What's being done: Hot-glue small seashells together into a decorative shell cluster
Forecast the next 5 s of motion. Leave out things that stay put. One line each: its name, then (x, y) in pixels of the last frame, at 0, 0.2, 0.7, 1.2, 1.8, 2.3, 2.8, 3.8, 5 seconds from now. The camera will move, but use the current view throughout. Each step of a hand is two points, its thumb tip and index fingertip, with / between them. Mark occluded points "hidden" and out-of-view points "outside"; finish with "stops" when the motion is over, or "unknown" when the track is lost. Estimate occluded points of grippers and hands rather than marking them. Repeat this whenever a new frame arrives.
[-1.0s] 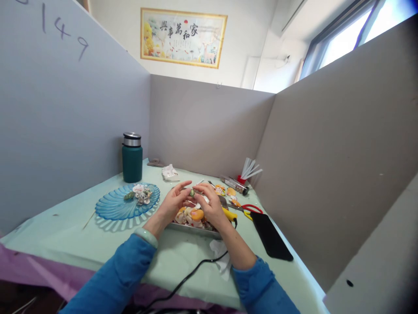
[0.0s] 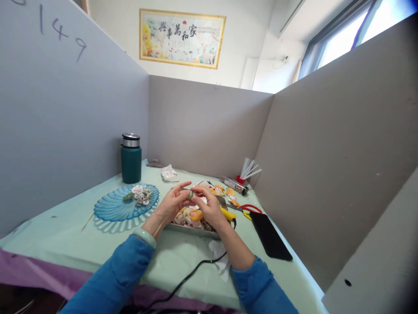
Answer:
yellow hot glue gun: (228, 215) (228, 215) (228, 215) (228, 215) (228, 215) (215, 206) (225, 191) (214, 187) (210, 190)
small round brownish seashell: (187, 194) (188, 194) (189, 193) (193, 193) (191, 193) (185, 194) (184, 189) (196, 198) (197, 199)
left hand: (191, 192)/(192, 183) (192, 192)/(192, 182) (190, 191)/(191, 181) (195, 196)/(191, 182) (189, 190)/(186, 183) (186, 190)/(182, 185) (184, 188)/(180, 184) (199, 200)/(197, 188) (196, 200)/(195, 186)
right hand: (194, 197)/(191, 191) (194, 197)/(191, 191) (194, 197)/(192, 190) (195, 198)/(193, 191) (197, 197)/(200, 189) (219, 210)/(219, 205) (231, 187)/(230, 190) (202, 200)/(204, 196) (200, 201)/(202, 196)

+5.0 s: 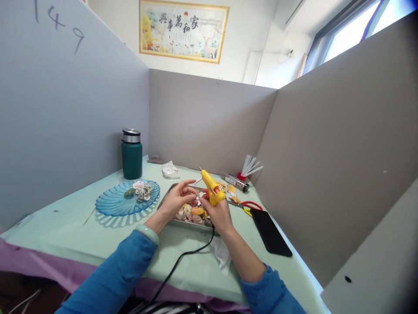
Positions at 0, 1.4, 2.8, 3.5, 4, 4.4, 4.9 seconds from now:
yellow hot glue gun: (212, 186) (214, 186) (213, 190) (202, 199) stops
small round brownish seashell: (198, 195) (198, 195) (191, 189) (188, 185) stops
left hand: (197, 196)/(196, 182) (197, 195)/(195, 179) (191, 188)/(185, 177) (187, 185)/(180, 176) stops
right hand: (201, 198)/(202, 192) (203, 197)/(204, 192) (206, 197)/(206, 195) (204, 206)/(201, 202) stops

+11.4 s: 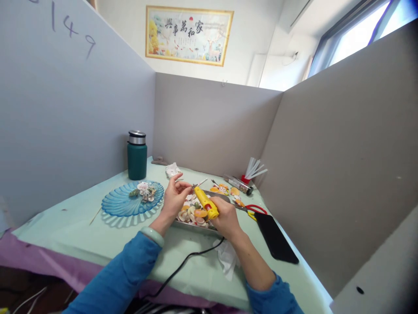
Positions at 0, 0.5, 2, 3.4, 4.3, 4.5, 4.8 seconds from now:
yellow hot glue gun: (206, 202) (205, 203) (212, 197) stops

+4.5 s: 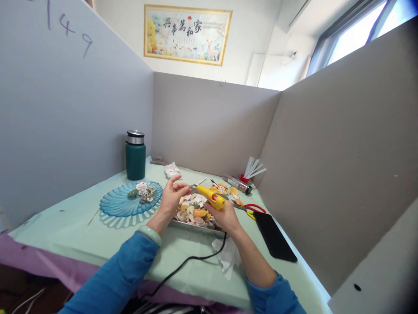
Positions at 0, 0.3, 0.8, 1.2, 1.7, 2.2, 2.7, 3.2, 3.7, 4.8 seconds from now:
right hand: (206, 204)/(206, 205) (206, 204)/(206, 204) (205, 204)/(205, 205) (205, 204)/(205, 203) (206, 204)/(206, 204) (216, 211)/(220, 206) (202, 202)/(202, 199) (205, 191)/(201, 186) (211, 184)/(207, 184) (200, 193)/(199, 183)

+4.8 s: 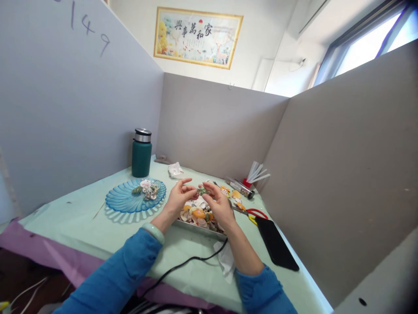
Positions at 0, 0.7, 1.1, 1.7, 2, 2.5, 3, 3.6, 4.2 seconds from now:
right hand: (204, 195)/(203, 184) (203, 197)/(200, 188) (203, 197)/(200, 190) (203, 197)/(200, 191) (210, 191)/(210, 181) (208, 190)/(204, 186) (202, 193)/(203, 191) (204, 194)/(200, 193) (202, 198)/(198, 192)

